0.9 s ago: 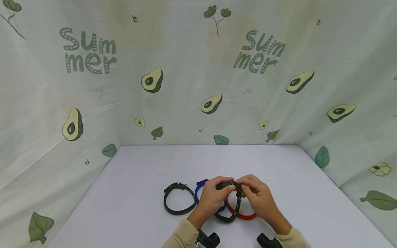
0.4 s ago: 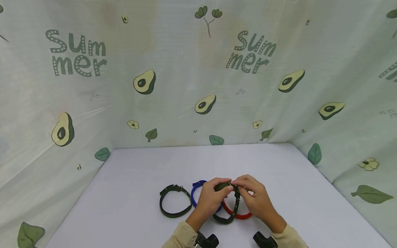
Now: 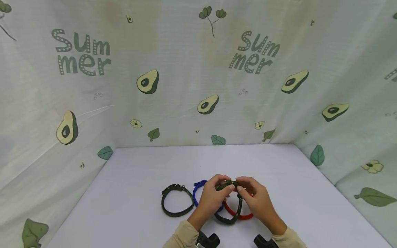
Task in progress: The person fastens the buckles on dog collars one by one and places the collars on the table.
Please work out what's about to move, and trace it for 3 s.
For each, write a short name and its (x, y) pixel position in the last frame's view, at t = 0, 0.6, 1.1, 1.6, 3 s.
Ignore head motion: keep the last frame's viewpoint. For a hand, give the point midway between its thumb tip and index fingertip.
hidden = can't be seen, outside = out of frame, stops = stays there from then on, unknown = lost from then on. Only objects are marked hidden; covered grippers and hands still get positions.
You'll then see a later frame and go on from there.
dark green dog collar: (228, 203) (230, 199) (232, 197) (248, 194) (267, 193)
left hand: (234, 185) (227, 181) (223, 178) (235, 183) (257, 188)
right hand: (239, 186) (238, 188) (243, 195) (261, 187) (280, 189)

